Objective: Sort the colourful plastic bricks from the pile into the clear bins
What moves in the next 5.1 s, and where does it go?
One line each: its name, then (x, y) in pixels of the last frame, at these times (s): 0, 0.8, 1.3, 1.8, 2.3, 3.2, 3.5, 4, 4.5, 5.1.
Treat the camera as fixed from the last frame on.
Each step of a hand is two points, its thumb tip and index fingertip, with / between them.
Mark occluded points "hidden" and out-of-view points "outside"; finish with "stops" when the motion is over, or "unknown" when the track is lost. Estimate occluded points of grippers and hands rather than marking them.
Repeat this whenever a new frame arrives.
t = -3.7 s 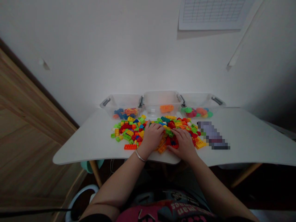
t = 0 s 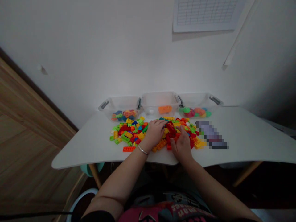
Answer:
long red brick: (170, 128) (169, 126) (129, 105) (109, 101) (113, 107) hidden hidden hidden hidden hidden
left hand: (164, 129)/(168, 123) (163, 127)/(163, 123) (127, 110)/(125, 107) (110, 106)/(106, 106) (113, 108)/(110, 108) (114, 107)/(111, 104) (128, 113)/(127, 105) (147, 147)/(148, 137) (149, 143)/(150, 134) (154, 144)/(152, 134)
right hand: (171, 138)/(180, 126) (169, 136)/(178, 126) (169, 136)/(174, 128) (169, 136)/(173, 128) (169, 136)/(173, 128) (169, 136)/(172, 128) (168, 136)/(172, 128) (169, 136)/(172, 128) (168, 137)/(171, 129) (166, 139)/(167, 132)

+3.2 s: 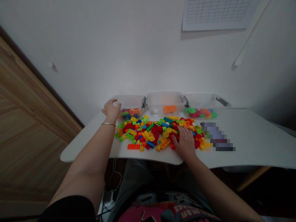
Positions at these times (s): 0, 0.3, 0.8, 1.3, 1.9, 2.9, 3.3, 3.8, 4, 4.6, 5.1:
chunky red brick: (157, 129) (157, 129) (157, 129) (157, 129) (157, 129) (158, 128) (156, 124) (129, 98) (114, 98) (114, 101) hidden
left hand: (120, 104)/(117, 101) (134, 110)/(133, 102) (152, 145)/(152, 134) (154, 141)/(154, 132) (159, 142)/(157, 132) (157, 130)/(155, 127) (157, 127)/(155, 124) (131, 101)/(127, 98) (116, 101)/(113, 98) (116, 105)/(113, 102) (118, 105)/(116, 102)
right hand: (173, 135)/(177, 127) (173, 135)/(177, 127) (173, 135)/(177, 127) (173, 136)/(176, 128) (171, 138)/(172, 131) stops

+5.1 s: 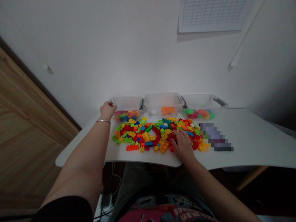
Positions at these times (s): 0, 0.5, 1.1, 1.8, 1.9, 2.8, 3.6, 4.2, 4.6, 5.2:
red arch brick: (157, 136) (157, 136) (157, 136) (158, 137) (158, 137) (149, 111) (126, 99) hidden hidden hidden
left hand: (116, 107)/(113, 105) (144, 116)/(145, 110) (158, 135)/(160, 134) (156, 131)/(156, 133) (156, 131)/(157, 133) (147, 112)/(149, 113) (128, 101)/(125, 97) (127, 101)/(121, 94) (132, 113)/(134, 112) (144, 128)/(142, 126)

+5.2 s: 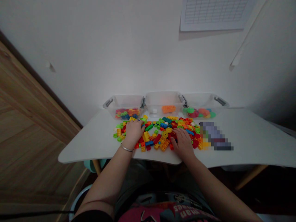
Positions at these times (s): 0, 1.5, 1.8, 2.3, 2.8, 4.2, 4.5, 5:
small blue brick: hidden (161, 137) (160, 132) (165, 138) (171, 135) (199, 102) hidden hidden
left hand: (144, 126)/(143, 124) (161, 140)/(162, 133) (161, 134)/(161, 128) (166, 139)/(164, 130) (168, 145)/(162, 133) (163, 141)/(156, 130) stops
right hand: (171, 137)/(172, 130) (170, 140)/(170, 132) (169, 141)/(169, 132) (168, 141)/(164, 135) (171, 138)/(170, 131) (198, 104)/(199, 103) (198, 103)/(198, 105) (194, 102)/(193, 98)

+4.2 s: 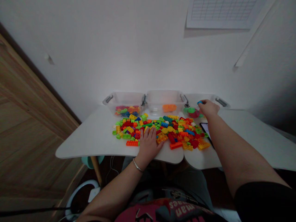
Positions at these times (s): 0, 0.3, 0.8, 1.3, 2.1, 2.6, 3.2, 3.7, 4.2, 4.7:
blue rectangular brick: (165, 125) (165, 125) (165, 125) (165, 124) (165, 123) (179, 96) (167, 100) (165, 114) stops
right hand: (200, 104)/(200, 103) (199, 103)/(200, 105) (197, 102)/(196, 98) (167, 126)/(165, 122) (166, 125)/(166, 122) (181, 99)/(181, 96) (168, 100)/(170, 100) (169, 100)/(170, 102) (166, 112)/(164, 112) (163, 123)/(161, 122)

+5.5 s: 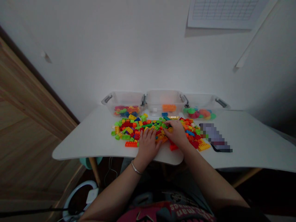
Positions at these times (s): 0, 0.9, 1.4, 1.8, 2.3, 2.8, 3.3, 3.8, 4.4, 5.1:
small lime green brick: hidden (152, 117) (126, 100) hidden hidden hidden hidden hidden hidden hidden
round yellow brick: (164, 129) (164, 131) (164, 132) (166, 132) (168, 131) (171, 130) (170, 131) (152, 123) (120, 97) (122, 101)
left hand: (161, 140)/(157, 131) (152, 118)/(151, 117) (126, 101)/(124, 100) (126, 102)/(125, 103) (129, 102)/(126, 93) (161, 131)/(163, 128) (165, 134)/(165, 131) (154, 125)/(152, 120) (122, 99)/(117, 94) (124, 102)/(116, 97)
right hand: (164, 127)/(164, 124) (163, 134)/(161, 129) (165, 134)/(162, 126) (166, 134)/(164, 126) (167, 133)/(165, 126) (171, 134)/(170, 123) (170, 134)/(169, 123) (169, 134)/(165, 128) (169, 135)/(164, 132) (168, 135)/(164, 131)

